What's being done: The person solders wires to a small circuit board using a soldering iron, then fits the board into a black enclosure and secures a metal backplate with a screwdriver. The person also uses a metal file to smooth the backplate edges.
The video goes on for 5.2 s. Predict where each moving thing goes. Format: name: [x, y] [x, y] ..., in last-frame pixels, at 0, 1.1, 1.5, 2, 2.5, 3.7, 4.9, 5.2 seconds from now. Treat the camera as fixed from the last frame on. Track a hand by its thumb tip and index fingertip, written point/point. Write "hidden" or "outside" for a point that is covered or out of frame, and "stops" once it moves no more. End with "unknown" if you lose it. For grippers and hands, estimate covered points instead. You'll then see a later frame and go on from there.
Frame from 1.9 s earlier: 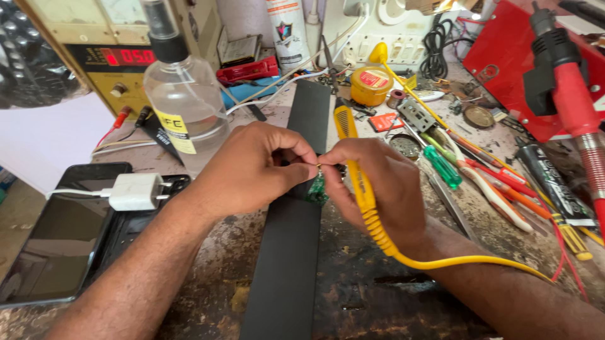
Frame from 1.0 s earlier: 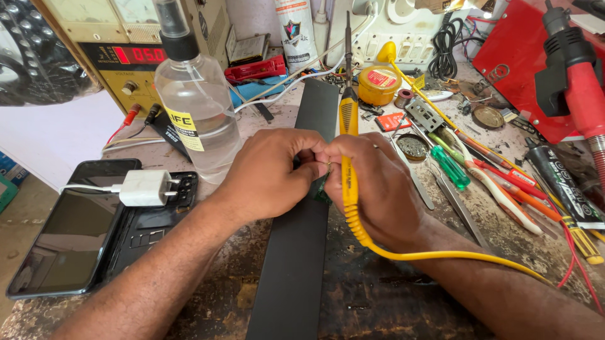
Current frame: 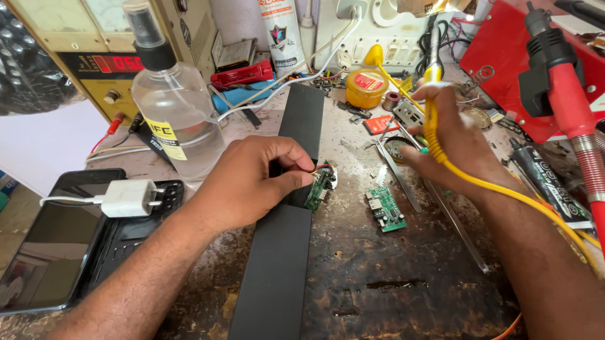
yellow soldering iron: [432, 99] [409, 105] [365, 113] [345, 123] [345, 134] [350, 126] [351, 120] [345, 121]
small round metal tin: [398, 149] [390, 146] [326, 157] [307, 169] [306, 173] [306, 179] stops
green circuit board: [320, 187] [316, 188] [312, 189] [305, 194] stops
bunch of thin red and white wires: [317, 172] [315, 170] [311, 170] [306, 173] [304, 171] hidden hidden hidden
left hand: [307, 179]/[307, 171] [302, 177]/[304, 174] [297, 177]/[301, 172] [296, 177]/[297, 174] [298, 174]/[295, 173] stops
right hand: [407, 150]/[421, 101] [384, 159]/[401, 103] [331, 178]/[353, 135] [314, 200]/[329, 167] [314, 206]/[327, 177] [308, 209]/[336, 165] [314, 211]/[343, 144] [316, 216]/[338, 149]

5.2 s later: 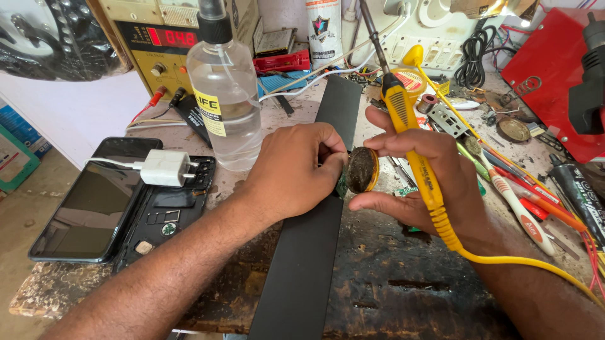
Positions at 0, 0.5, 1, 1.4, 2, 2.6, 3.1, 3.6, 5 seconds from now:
yellow soldering iron: [402, 113] [451, 105] [393, 124] [399, 115] [400, 107] [412, 102] [409, 104] [409, 105] [504, 186]
small round metal tin: [363, 169] [423, 153] [435, 167] stops
green circuit board: [341, 183] [348, 172] [349, 169] [364, 157] [364, 154] [365, 153] [364, 151] [361, 149] [357, 150]
left hand: [339, 159]/[336, 158] [329, 155]/[335, 155] [325, 158]/[334, 159] [340, 166]/[336, 151] [343, 171]/[347, 163] [344, 170]/[342, 165] [340, 165]/[343, 162] stops
right hand: [355, 206]/[392, 141] [388, 162]/[434, 109] [342, 197]/[382, 134] [357, 188]/[387, 126] [361, 187]/[387, 129] [368, 188]/[401, 128] [364, 186]/[399, 126] [363, 183]/[400, 125] [553, 206]/[536, 183]

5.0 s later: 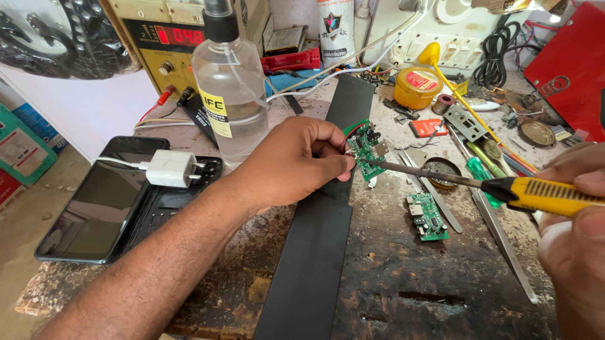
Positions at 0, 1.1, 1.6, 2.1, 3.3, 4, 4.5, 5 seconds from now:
yellow soldering iron: [525, 193] [515, 176] [532, 170] [514, 173] [428, 138] [445, 129] [446, 120] [553, 182]
green circuit board: [367, 152] [366, 151] [365, 150] [366, 151] [355, 169] [378, 150] [371, 148] [364, 138]
bunch of thin red and white wires: [349, 152] [349, 152] [348, 153] [349, 154] [330, 167] [349, 162] [341, 165] [335, 165]
left hand: [351, 165]/[349, 167] [350, 165]/[348, 167] [348, 164]/[350, 163] [346, 163]/[353, 156] [350, 141]/[348, 154] [330, 158]/[365, 102] [337, 153]/[367, 116] [331, 147]/[350, 107]
right hand: [580, 216]/[560, 191] [590, 189]/[566, 175] [600, 176]/[573, 167] [576, 181]/[564, 172] [365, 198]/[409, 145] [395, 163]/[423, 131] [401, 152]/[428, 110] [583, 197]/[572, 180]

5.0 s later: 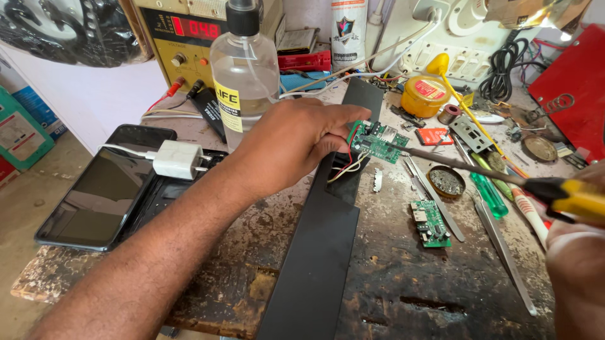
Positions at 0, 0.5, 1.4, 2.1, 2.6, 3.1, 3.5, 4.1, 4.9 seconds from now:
yellow soldering iron: [564, 195] [520, 195] [524, 189] [533, 190] [531, 187] [534, 179] [539, 173] [536, 172] [483, 135]
green circuit board: [380, 141] [381, 140] [381, 140] [383, 134] [386, 132] [384, 127] [385, 127] [385, 126] [396, 129]
left hand: [346, 147]/[368, 109] [345, 145]/[366, 109] [346, 145]/[367, 110] [349, 144]/[366, 106] [352, 142]/[371, 104] [340, 135]/[375, 100] [353, 136]/[371, 98] [354, 137]/[371, 99] [361, 148]/[373, 112]
right hand: [594, 212]/[583, 195] [579, 219]/[555, 198] [576, 211]/[553, 191] [573, 204]/[561, 187] [568, 199]/[565, 185] [565, 190]/[572, 178] [565, 183]/[577, 173] [560, 180]/[581, 169] [428, 145]/[461, 118]

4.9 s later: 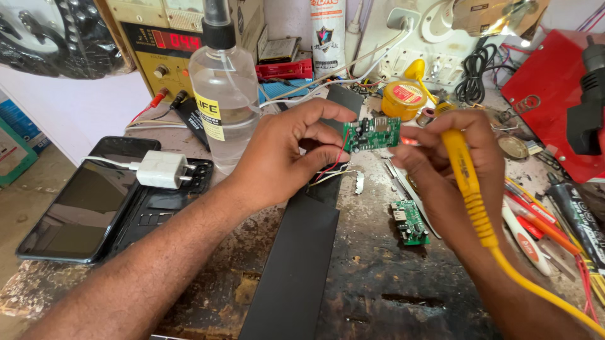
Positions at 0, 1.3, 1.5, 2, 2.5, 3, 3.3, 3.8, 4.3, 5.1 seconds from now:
yellow soldering iron: [452, 137] [562, 183] [511, 194] [491, 185] [492, 181] [490, 177] [495, 177] [495, 179] [495, 180] [502, 177]
green circuit board: [372, 134] [339, 102] [342, 103] [344, 104] [344, 103] [345, 96] [345, 89] stops
left hand: [340, 153]/[349, 119] [336, 105]/[323, 100] [339, 107]/[326, 101] [341, 109]/[328, 99] [339, 106]/[328, 96] [342, 98]/[331, 92] [340, 92]/[328, 82] [342, 96]/[329, 84] [344, 96]/[330, 84] [340, 92]/[326, 82]
right hand: [403, 149]/[431, 122] [561, 193]/[556, 174] [541, 189]/[538, 173] [532, 186]/[523, 176] [533, 189]/[519, 181] [535, 202]/[522, 187] [553, 202]/[529, 189] [541, 193]/[528, 190] [525, 195]/[530, 185] [537, 194]/[544, 190]

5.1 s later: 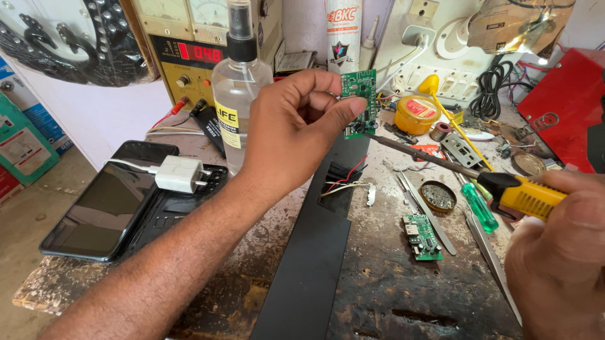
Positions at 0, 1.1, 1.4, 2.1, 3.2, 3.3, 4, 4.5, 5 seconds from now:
yellow soldering iron: [515, 194] [512, 195] [544, 197] outside outside outside [455, 201] [397, 117] [397, 112]
green circuit board: [358, 104] [360, 109] [359, 108] [392, 203] [384, 201] stops
green circuit board with USB port: [423, 237] [423, 237] [423, 237] [423, 237] [423, 237] [423, 237] [418, 227] [361, 139] [356, 138]
bunch of thin red and white wires: [344, 181] [344, 181] [344, 181] hidden [357, 169] [353, 179] [365, 169] [339, 178] [335, 176]
left hand: [355, 105]/[342, 95] [355, 112]/[344, 106] [354, 111]/[342, 102] [389, 184]/[391, 173] [361, 182]/[369, 166] [359, 179]/[355, 167] [358, 169]/[367, 172] [344, 153]/[353, 148] [337, 151]/[343, 143]
right hand: [552, 213]/[559, 208] [549, 212]/[561, 185] [568, 206]/[576, 179] outside outside outside [410, 248]/[444, 196] [355, 157]/[383, 108] [375, 164]/[379, 117]

